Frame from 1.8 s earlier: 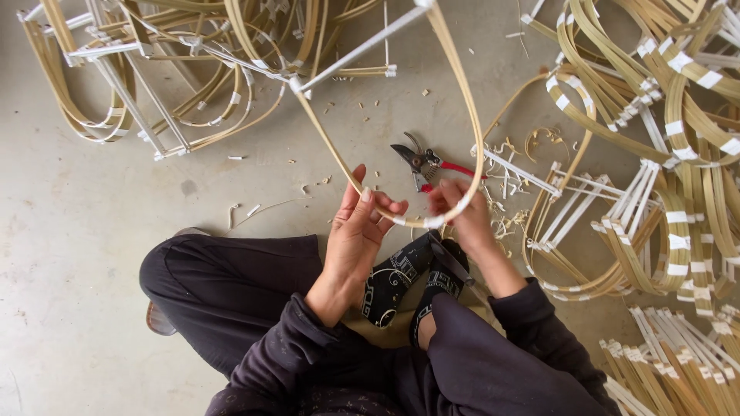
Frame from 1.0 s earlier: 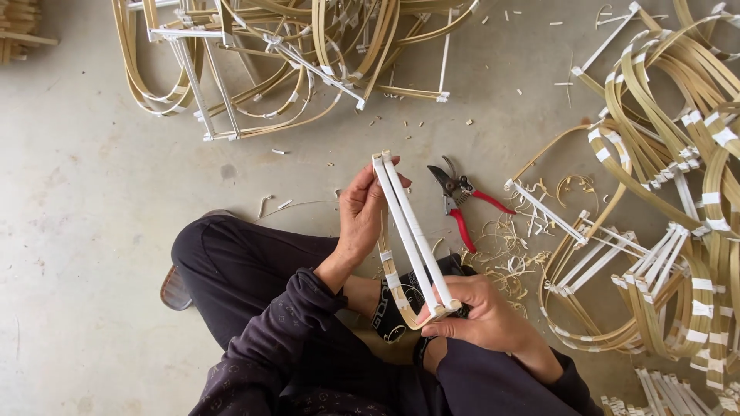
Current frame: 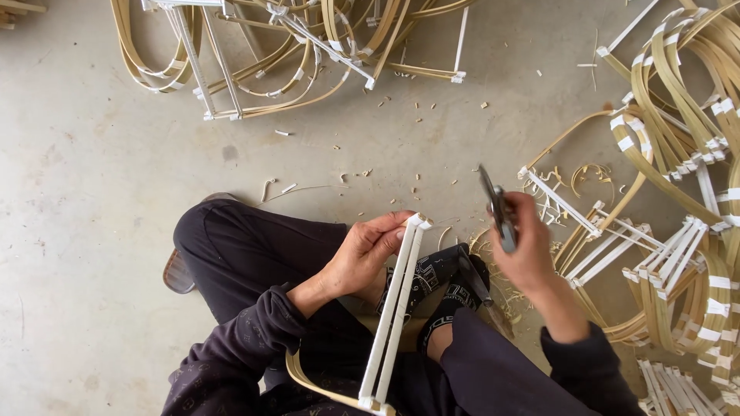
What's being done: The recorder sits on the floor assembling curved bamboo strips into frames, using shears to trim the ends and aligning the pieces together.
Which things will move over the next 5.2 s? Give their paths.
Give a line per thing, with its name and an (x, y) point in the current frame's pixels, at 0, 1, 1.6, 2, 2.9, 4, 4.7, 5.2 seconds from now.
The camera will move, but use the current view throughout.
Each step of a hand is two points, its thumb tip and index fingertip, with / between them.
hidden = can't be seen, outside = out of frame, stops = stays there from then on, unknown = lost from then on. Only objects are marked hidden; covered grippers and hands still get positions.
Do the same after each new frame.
U-shaped bamboo frame with white crossbar: (370, 324) (421, 286) (382, 325) (386, 334) (390, 341) hidden (339, 15) (339, 15)
red-handled pruning shears: (501, 214) (509, 210) (587, 250) (531, 234) (462, 256) (443, 196) stops
U-shaped bamboo frame with white crossbar: (575, 173) (575, 173) (575, 173) (575, 173) (575, 173) (589, 169) (458, 255) (369, 209)
left hand: (405, 235)/(423, 218) (420, 256)/(443, 236) (419, 237)/(436, 224) (415, 243)/(431, 235) (418, 255)/(434, 242) (251, 39)/outside (467, 192)/(494, 149) (412, 143)/(427, 129)
right hand: (490, 224)/(501, 203) (462, 234)/(469, 205) (530, 244)/(566, 209) (499, 246)/(515, 214) (467, 261)/(464, 238) (548, 193)/(563, 175) (507, 273)/(486, 265) (520, 256)/(490, 251)

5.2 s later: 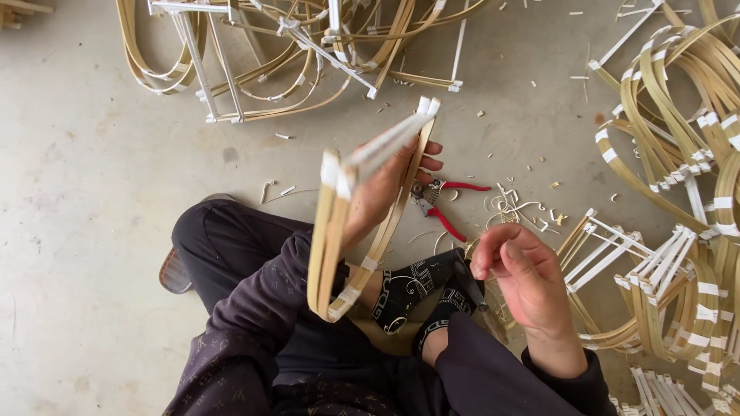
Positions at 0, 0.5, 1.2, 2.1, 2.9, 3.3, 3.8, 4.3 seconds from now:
red-handled pruning shears: (435, 196) (435, 196) (451, 194) (461, 233) (433, 219) (430, 210) (446, 176) (482, 185)
U-shaped bamboo frame with white crossbar: (370, 202) (377, 242) (357, 316) (366, 321) (368, 273) (375, 260) (366, 240) (430, 235)
left hand: (411, 143)/(426, 129) (411, 167)/(427, 154) (399, 228)/(417, 216) (403, 236)/(419, 222) (401, 209)/(417, 194) (402, 201)/(414, 188) (368, 176)/(382, 156) (391, 271)/(410, 229)
right hand: (513, 250)/(486, 246) (489, 235)/(472, 227) (445, 219)/(460, 191) (456, 249)/(461, 205) (425, 229)/(432, 196) (423, 220)/(432, 199) (433, 193)/(440, 187) (450, 203)/(450, 191)

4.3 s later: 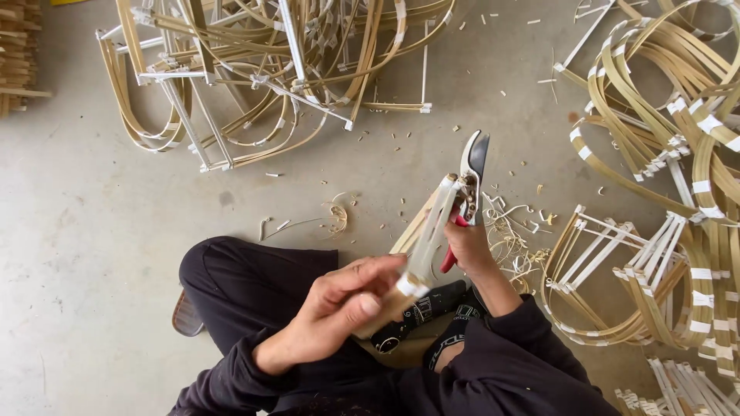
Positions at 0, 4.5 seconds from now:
U-shaped bamboo frame with white crossbar: (414, 248) (371, 240)
left hand: (373, 287)/(389, 245) (325, 199)/(330, 184)

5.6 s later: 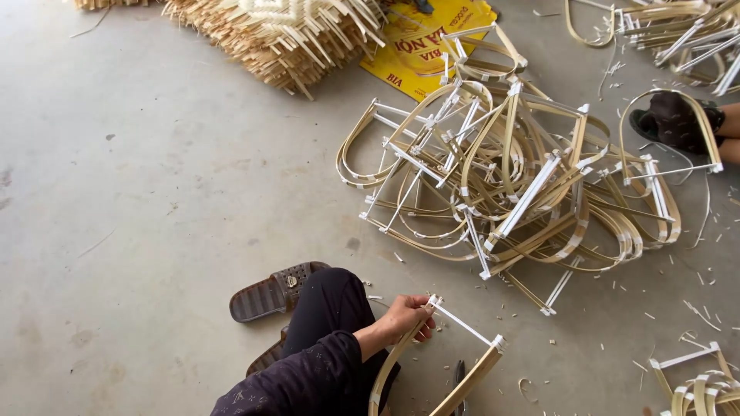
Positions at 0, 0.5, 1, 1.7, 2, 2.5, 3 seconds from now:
red-handled pruning shears: hidden hidden hidden (473, 384) (562, 396) outside outside
U-shaped bamboo frame with white crossbar: (434, 364) (438, 361) (421, 374) (412, 375) outside outside outside
left hand: (429, 308)/(437, 305) (434, 314)/(441, 313) (430, 309)/(439, 308) (453, 316)/(467, 318) (493, 351)/(510, 351) (499, 374)/(511, 379) (498, 380)/(510, 385)

